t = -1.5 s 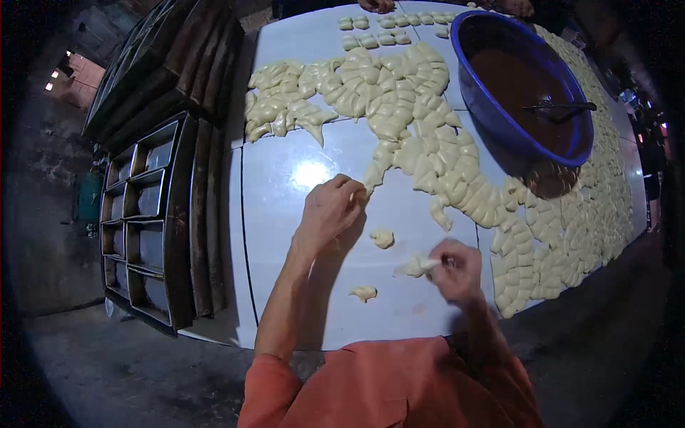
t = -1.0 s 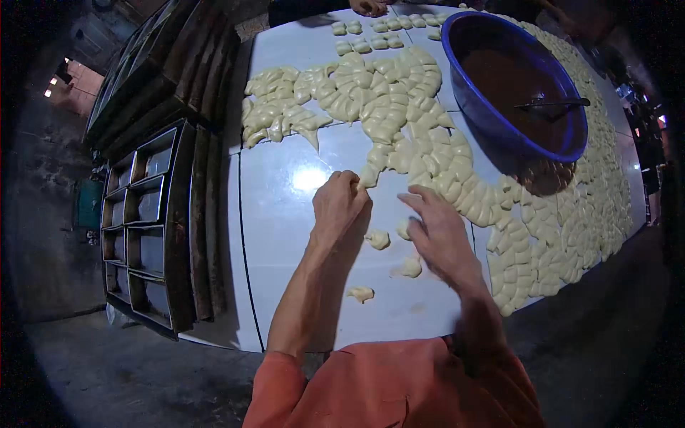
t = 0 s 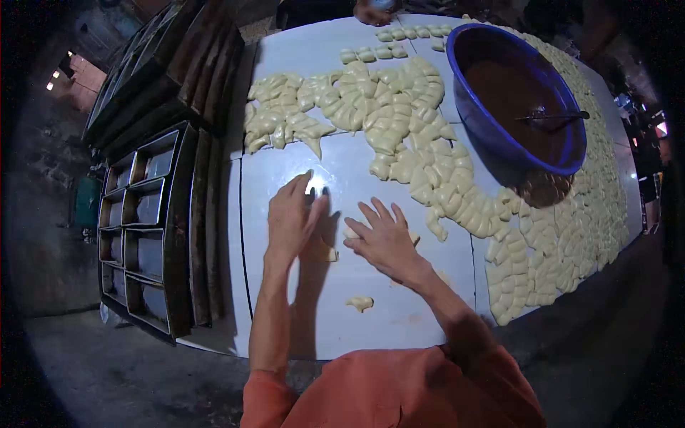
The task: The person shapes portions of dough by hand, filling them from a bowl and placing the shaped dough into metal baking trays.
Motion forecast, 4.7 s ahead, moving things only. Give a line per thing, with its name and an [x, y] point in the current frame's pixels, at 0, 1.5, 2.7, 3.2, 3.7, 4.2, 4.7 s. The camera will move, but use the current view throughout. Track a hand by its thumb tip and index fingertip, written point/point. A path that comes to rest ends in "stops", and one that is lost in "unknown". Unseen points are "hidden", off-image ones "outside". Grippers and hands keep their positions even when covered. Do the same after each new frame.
small dough piece: [352, 233] [376, 251] stops
left hand: [324, 199]/[310, 171] [390, 155]/[386, 147] [343, 154]/[341, 159] [409, 169]/[387, 138] [395, 160]/[391, 154] [354, 136]/[353, 139] [383, 145]/[382, 143]
right hand: [353, 243]/[352, 218] [399, 101]/[393, 103] [404, 154]/[407, 152] [392, 150]/[394, 147] [419, 182]/[424, 168] [414, 171]/[423, 154] [383, 164]/[380, 160]

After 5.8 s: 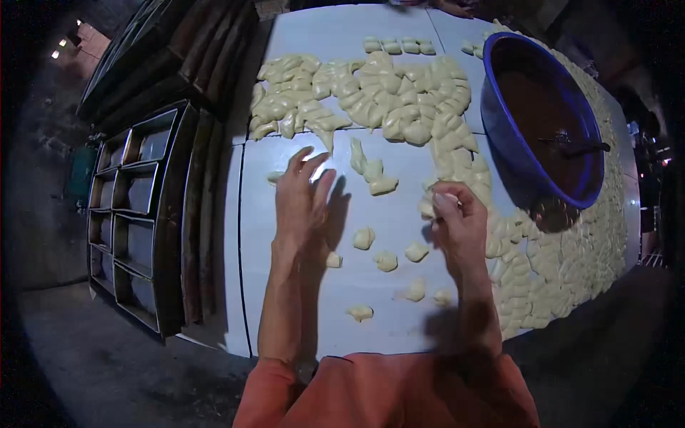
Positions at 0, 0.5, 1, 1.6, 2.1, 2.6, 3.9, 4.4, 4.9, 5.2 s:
small dough piece: hidden [379, 184] [296, 247] [331, 252] [317, 277] [305, 298] [347, 288] [408, 292] [553, 160] [515, 153]
curved dough piece: [370, 171] [322, 214] [271, 259] [295, 253] [273, 264] stops
small dough piece: [441, 199] [416, 214] [393, 227] stops
left hand: [329, 173]/[324, 155] [365, 173]/[369, 163] [270, 282]/[263, 264] [291, 254]/[291, 244] [299, 313]/[289, 303] [297, 309]/[289, 294] [334, 287]/[347, 280] [431, 297]/[401, 249] [436, 267]/[432, 240] [420, 272]/[419, 252]
right hand: [435, 198]/[432, 191] [374, 195]/[386, 177] [291, 261]/[290, 249] [326, 264]/[329, 254] [315, 303]/[317, 290] [300, 303]/[302, 292] [349, 288]/[350, 270] [423, 287]/[419, 273] [562, 153]/[558, 147] [510, 159]/[509, 158]

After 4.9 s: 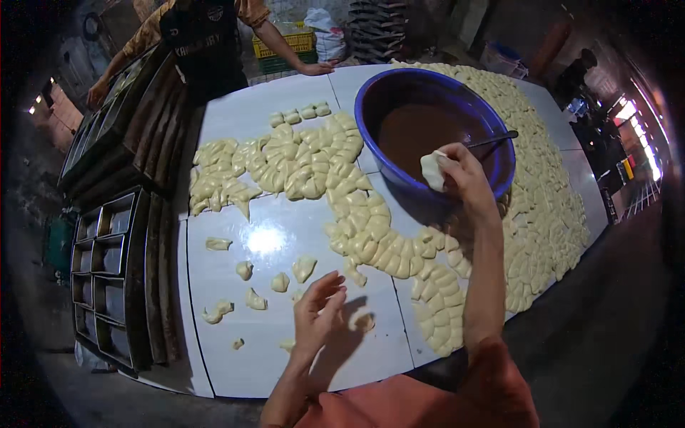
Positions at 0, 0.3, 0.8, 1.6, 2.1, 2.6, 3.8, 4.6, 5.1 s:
small dough piece: [288, 346] [288, 346] [288, 346] [288, 346] hidden hidden [295, 340] [426, 179] [417, 173]
small dough piece: [433, 170] [415, 178] [411, 185] [259, 300] [247, 324] [248, 340] hidden [253, 353] [253, 353]
left hand: [341, 295]/[334, 272] [330, 301]/[328, 286] [366, 274]/[368, 262] [260, 305]/[260, 292] [244, 324]/[249, 311] [243, 338]/[252, 336] [283, 343]/[290, 336] [378, 298]/[366, 267] [351, 298]/[352, 286]
right hand: [440, 161]/[437, 157] [410, 185]/[411, 185] [410, 158]/[407, 162] [265, 308]/[263, 297] [248, 327]/[243, 316] [245, 351]/[248, 340] [300, 336]/[303, 328] [437, 160]/[434, 163] [415, 173]/[417, 176]

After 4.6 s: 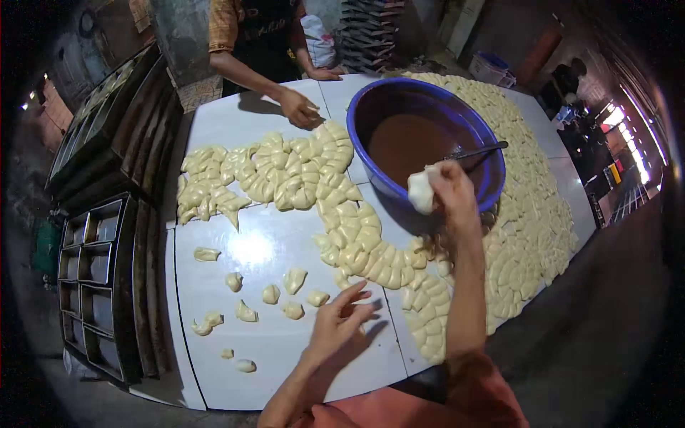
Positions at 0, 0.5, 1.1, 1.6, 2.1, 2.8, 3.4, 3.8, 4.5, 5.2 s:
small dough piece: [422, 190] [411, 183] [329, 286] [261, 314] [248, 328] [232, 355] [244, 352] stops
small dough piece: [335, 325] [335, 325] [335, 325] [335, 325] [335, 325] [335, 325] [323, 331] [307, 349] [344, 325] [418, 188]
left hand: [373, 309]/[361, 278] [346, 309]/[345, 296] [312, 282]/[327, 281] [260, 316]/[258, 302] [249, 333]/[252, 319] [222, 342]/[232, 330] [216, 353]/[212, 345] [280, 371]/[266, 350] [372, 329]/[339, 287] [354, 309]/[354, 298]
right hand: [433, 171]/[430, 174] [409, 183]/[411, 186] [341, 260]/[335, 252] [271, 321]/[268, 311] [263, 336]/[258, 322] [247, 359]/[239, 347] [320, 336]/[325, 317] [302, 355]/[303, 331] [353, 309]/[346, 302] [412, 193]/[413, 191]

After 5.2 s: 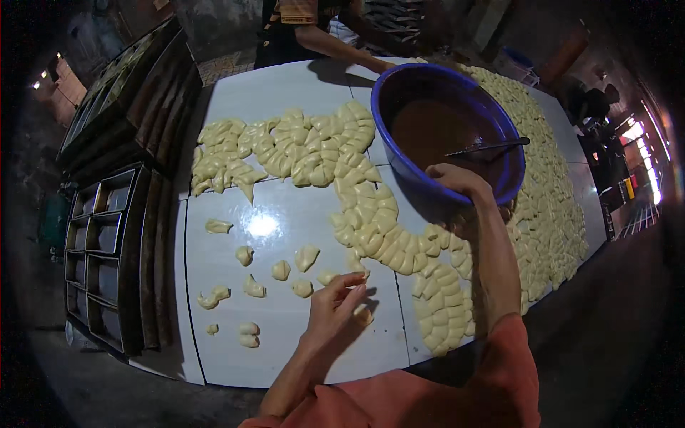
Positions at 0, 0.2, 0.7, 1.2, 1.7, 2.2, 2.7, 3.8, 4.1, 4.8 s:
small dough piece: [433, 174] [440, 166] [344, 263] [283, 279] [266, 301] [265, 327] [271, 337] [265, 339] stops
small dough piece: [364, 316] [364, 316] [364, 316] [364, 316] [364, 316] [364, 316] [364, 316] [339, 321] [372, 284] [438, 164]
left hand: [362, 291]/[362, 280] [359, 285]/[362, 274] [323, 260]/[339, 257] [284, 281]/[286, 271] [265, 303]/[272, 292] [263, 321]/[270, 318] [274, 346]/[269, 334] [342, 327]/[326, 282] [385, 311]/[363, 270] [358, 301]/[362, 288]
right hand: [427, 178]/[428, 177] [435, 151]/[434, 155] [360, 243]/[354, 234] [289, 289]/[294, 277] [276, 306]/[276, 293] [271, 326]/[268, 310] [291, 334]/[293, 317] [333, 326]/[333, 310] [380, 275]/[374, 257] [434, 147]/[433, 153]

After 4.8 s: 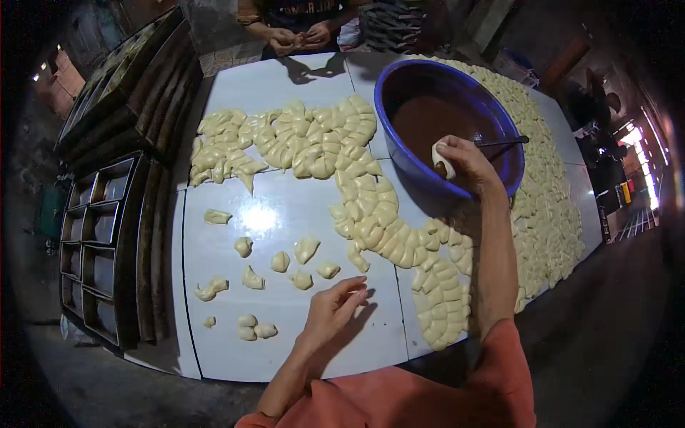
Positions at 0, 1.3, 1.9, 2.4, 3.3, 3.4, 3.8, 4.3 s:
small dough piece: [302, 280] [302, 280] [302, 280] [302, 280] [302, 280] [302, 280] [310, 275] [323, 290]
small dough piece: [442, 160] [300, 276] [272, 296] [272, 297] [265, 318] stops
left hand: [360, 294]/[364, 281] [281, 278]/[287, 272] [261, 279]/[270, 273] [268, 292]/[272, 278] [244, 301]/[248, 291] [239, 306]/[239, 292] [276, 306]/[268, 294] [315, 292]/[291, 255]
right hand: [440, 143]/[438, 149] [309, 279]/[310, 252] [278, 300]/[277, 286] [281, 287]/[280, 275] [278, 321]/[276, 310] [275, 322]/[272, 310] [306, 280]/[313, 268] [323, 295]/[325, 285]

